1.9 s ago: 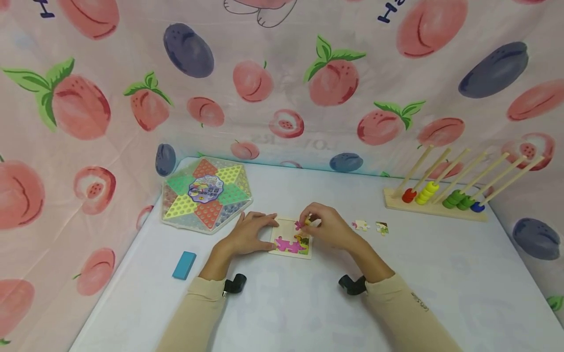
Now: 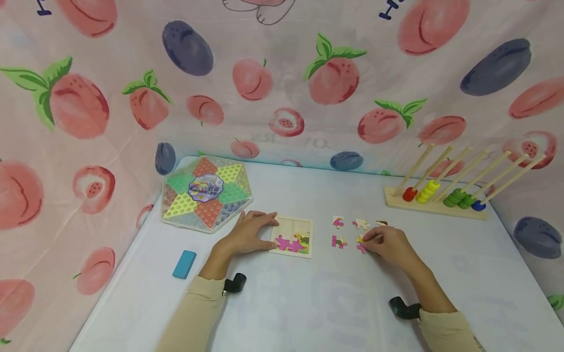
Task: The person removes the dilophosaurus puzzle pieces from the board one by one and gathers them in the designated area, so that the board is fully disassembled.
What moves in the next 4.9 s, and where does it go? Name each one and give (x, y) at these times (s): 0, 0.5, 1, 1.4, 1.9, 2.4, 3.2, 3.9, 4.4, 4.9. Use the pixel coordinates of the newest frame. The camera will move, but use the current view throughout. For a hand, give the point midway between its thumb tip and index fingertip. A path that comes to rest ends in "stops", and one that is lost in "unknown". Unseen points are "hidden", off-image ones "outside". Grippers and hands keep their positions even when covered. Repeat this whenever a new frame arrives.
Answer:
right hand: (364, 244) (365, 244) (367, 241) (366, 241) (357, 228) (322, 231) (301, 247) (303, 246) (301, 243) (302, 240)

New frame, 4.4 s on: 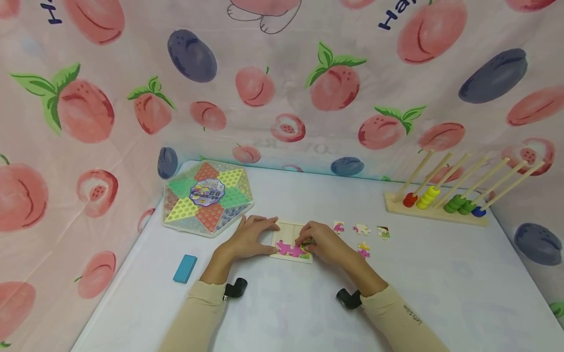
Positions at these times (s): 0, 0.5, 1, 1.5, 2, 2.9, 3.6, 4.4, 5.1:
yellow and green puzzle piece: (306, 242) (309, 236) (343, 217) (380, 227) (386, 246) (387, 249) stops
right hand: (302, 247) (303, 245) (333, 221) (376, 227) (386, 248) (390, 250) (389, 248) (331, 222) (285, 246)

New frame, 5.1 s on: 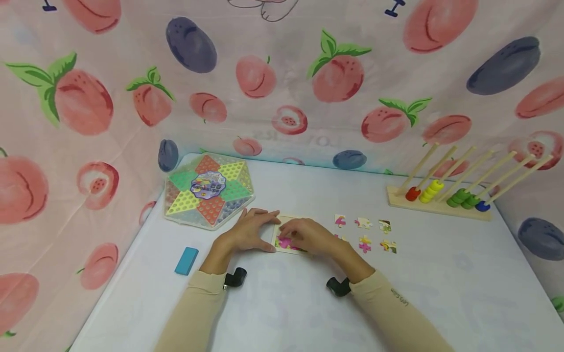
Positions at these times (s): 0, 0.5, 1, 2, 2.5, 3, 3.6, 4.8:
pink corner puzzle piece with light green patch: (284, 242) (283, 242) (284, 242) (288, 238) (315, 226) (341, 247) (341, 260) (339, 260)
right hand: (286, 240) (284, 242) (284, 242) (290, 241) (313, 228) (340, 248) (340, 261) (342, 258)

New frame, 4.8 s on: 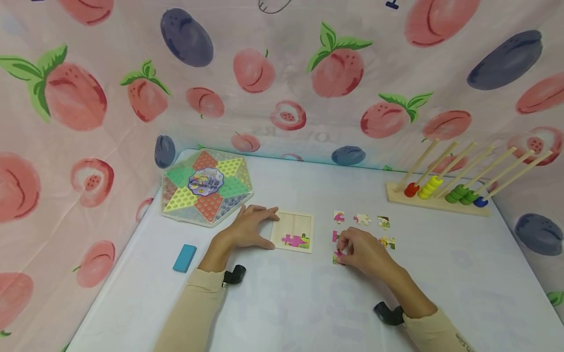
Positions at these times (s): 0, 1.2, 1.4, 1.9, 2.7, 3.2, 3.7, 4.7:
right hand: (341, 255) (297, 232) (294, 235) (292, 241) (292, 242) (293, 245) (291, 246) (297, 235)

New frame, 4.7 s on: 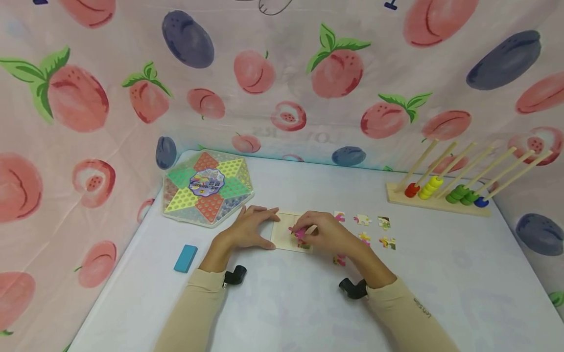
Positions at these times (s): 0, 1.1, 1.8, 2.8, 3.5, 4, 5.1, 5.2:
mostly pink puzzle piece: (300, 234) (363, 234) (364, 259) stops
right hand: (297, 235) (358, 237) (367, 261) (366, 261) (361, 250) (325, 231) (304, 246) (304, 247)

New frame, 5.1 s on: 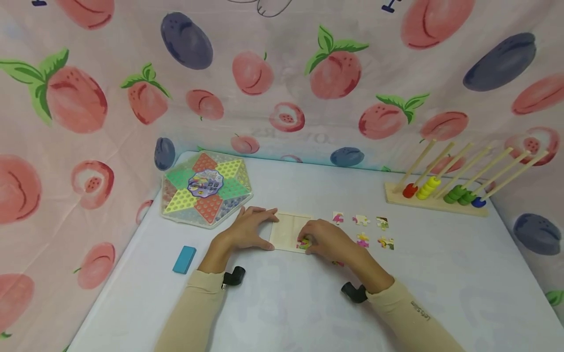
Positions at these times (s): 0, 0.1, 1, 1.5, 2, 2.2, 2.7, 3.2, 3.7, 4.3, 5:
green and pink corner puzzle piece: (304, 242) (304, 242) (305, 241) (306, 240) (316, 228) (329, 221) (371, 223) (397, 254) (393, 264) stops
right hand: (303, 247) (303, 247) (303, 247) (302, 248) (309, 236) (321, 227) (359, 228) (389, 257) (391, 267) stops

